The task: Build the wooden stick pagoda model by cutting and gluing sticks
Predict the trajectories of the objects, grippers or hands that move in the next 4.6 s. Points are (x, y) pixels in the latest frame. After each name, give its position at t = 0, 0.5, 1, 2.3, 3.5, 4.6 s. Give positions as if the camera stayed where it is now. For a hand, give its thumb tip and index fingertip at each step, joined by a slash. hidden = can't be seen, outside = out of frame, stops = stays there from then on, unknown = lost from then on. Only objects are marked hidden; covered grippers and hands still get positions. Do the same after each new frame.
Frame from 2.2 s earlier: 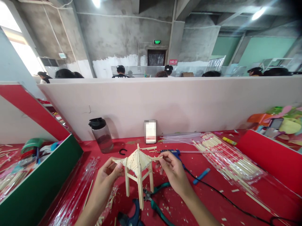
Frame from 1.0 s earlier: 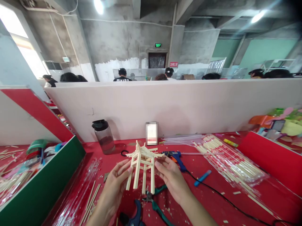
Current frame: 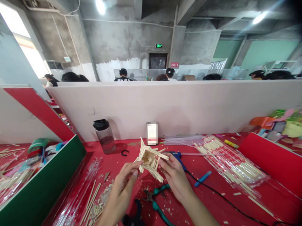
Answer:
left hand: (148, 167)/(152, 160) (148, 168)/(152, 163) (146, 165)/(151, 167) (147, 166)/(149, 167) (151, 171)/(150, 164) (147, 179)/(153, 180)
right hand: (169, 157)/(171, 154) (169, 157)/(172, 156) (167, 159)/(172, 157) (168, 158)/(170, 158) (164, 164)/(172, 165) (164, 162)/(164, 160)

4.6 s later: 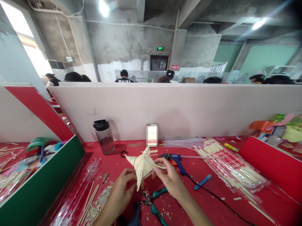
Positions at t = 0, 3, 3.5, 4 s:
right hand: (163, 164)/(163, 162) (170, 168)/(169, 153) (161, 198)/(158, 196) (130, 220)/(130, 192)

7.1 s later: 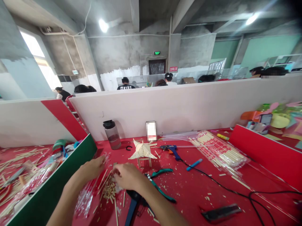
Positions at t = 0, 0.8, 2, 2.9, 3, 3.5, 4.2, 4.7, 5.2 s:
short wooden stick: hidden hidden (145, 147) (146, 151) (145, 153) (144, 158) stops
left hand: (112, 161)/(114, 162) (148, 155)/(153, 149) (149, 145)/(143, 148) (152, 155)/(153, 153) (150, 157)/(153, 153) (149, 161)/(154, 153) (146, 165)/(153, 153) stops
right hand: (126, 173)/(122, 172) (165, 149)/(161, 146) (163, 148)/(159, 147) (160, 142)/(159, 144) (159, 143)/(158, 145) (163, 146)/(159, 147) (162, 150)/(159, 149) (163, 150)/(158, 149) (167, 151)/(163, 148)

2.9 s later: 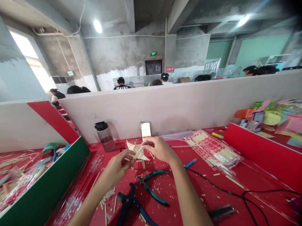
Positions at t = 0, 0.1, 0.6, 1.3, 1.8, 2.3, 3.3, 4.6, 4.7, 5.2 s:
short wooden stick: (137, 154) (137, 155) (136, 161) (135, 163) (136, 162) (136, 161) (132, 165) (136, 171) stops
left hand: (143, 158)/(144, 155) (142, 160)/(145, 155) (141, 164)/(147, 155) (138, 168)/(146, 155) (139, 167)/(147, 154) (140, 166)/(147, 154) (138, 168)/(145, 155) (149, 171)/(148, 170) stops
right hand: (152, 144)/(150, 145) (151, 145)/(150, 146) (156, 148)/(152, 148) (156, 152)/(152, 151) (156, 152)/(151, 150) (160, 152)/(156, 150) (160, 183)/(161, 177) (159, 172)/(156, 177) stops

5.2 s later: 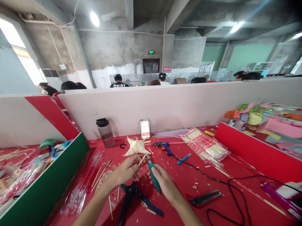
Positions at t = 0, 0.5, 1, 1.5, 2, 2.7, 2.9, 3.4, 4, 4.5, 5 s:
short wooden stick: (140, 163) (141, 162) (141, 162) (141, 163) (141, 161) (141, 162) (141, 162) (141, 161) (141, 162) (142, 161) (138, 157)
left hand: (150, 163)/(150, 162) (152, 162)/(153, 161) (152, 161)/(154, 162) (151, 162)/(152, 165) (149, 161)/(152, 160) (149, 162)/(152, 162) (148, 163)/(152, 164) (149, 162)/(153, 160) (149, 162)/(153, 162) (150, 161)/(152, 164) (149, 154)/(148, 161)
right hand: (161, 164)/(159, 170) (161, 164)/(159, 169) (161, 164)/(158, 169) (162, 163)/(160, 174) (163, 161)/(160, 170) (161, 162)/(159, 171) (161, 163)/(160, 172) (162, 163)/(159, 171) (161, 163)/(159, 172) (163, 162)/(161, 174) (164, 175)/(164, 169)

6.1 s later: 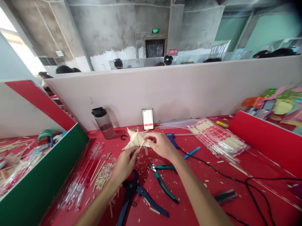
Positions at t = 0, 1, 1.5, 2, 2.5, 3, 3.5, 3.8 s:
blue pen: (192, 153) (192, 153) (192, 153) (192, 153) (189, 156) (186, 137) (173, 139) (158, 140)
right hand: (158, 138)/(152, 137) (159, 138)/(152, 139) (165, 133)/(159, 133) (194, 148)/(192, 149) (204, 150)/(200, 149) (200, 138)/(195, 135) unknown

